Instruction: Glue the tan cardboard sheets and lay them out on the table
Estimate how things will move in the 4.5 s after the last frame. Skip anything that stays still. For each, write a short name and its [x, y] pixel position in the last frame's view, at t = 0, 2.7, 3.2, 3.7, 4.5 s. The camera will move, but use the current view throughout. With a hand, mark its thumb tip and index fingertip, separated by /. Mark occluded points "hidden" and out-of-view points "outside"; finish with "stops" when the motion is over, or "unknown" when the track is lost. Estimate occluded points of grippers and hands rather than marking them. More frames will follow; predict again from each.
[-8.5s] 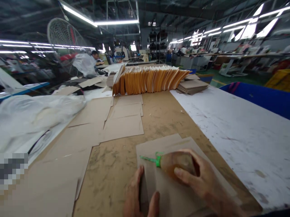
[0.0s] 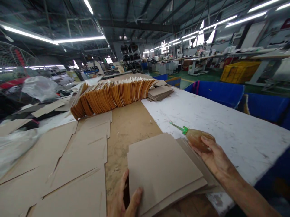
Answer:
amber glue bottle with green nozzle: [198, 139] [201, 153] [207, 153] [172, 160] [174, 177]
right hand: [203, 137]/[203, 135] [197, 154]/[204, 147] [201, 156]/[206, 148] [171, 164]/[169, 150] [177, 189]/[164, 163]

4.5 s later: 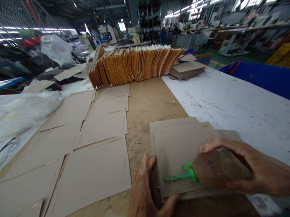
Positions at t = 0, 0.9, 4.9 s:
amber glue bottle with green nozzle: [219, 169] outside hidden
tan cardboard sheet: [190, 158] [190, 158] outside
right hand: [221, 182]/[205, 151] outside unknown

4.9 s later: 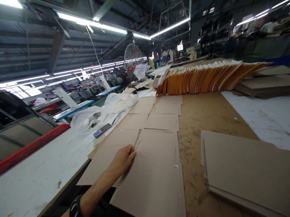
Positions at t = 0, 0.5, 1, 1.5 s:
stack of tan cardboard sheets: [247, 172] [247, 172] [261, 178] [254, 176]
left hand: [135, 152]/[135, 155] [192, 161]/[189, 147] [221, 162]/[209, 141] [224, 132]/[213, 137]

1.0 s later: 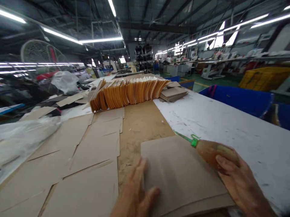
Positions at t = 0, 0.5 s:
left hand: [156, 189]/[146, 161] [152, 150]/[148, 156]

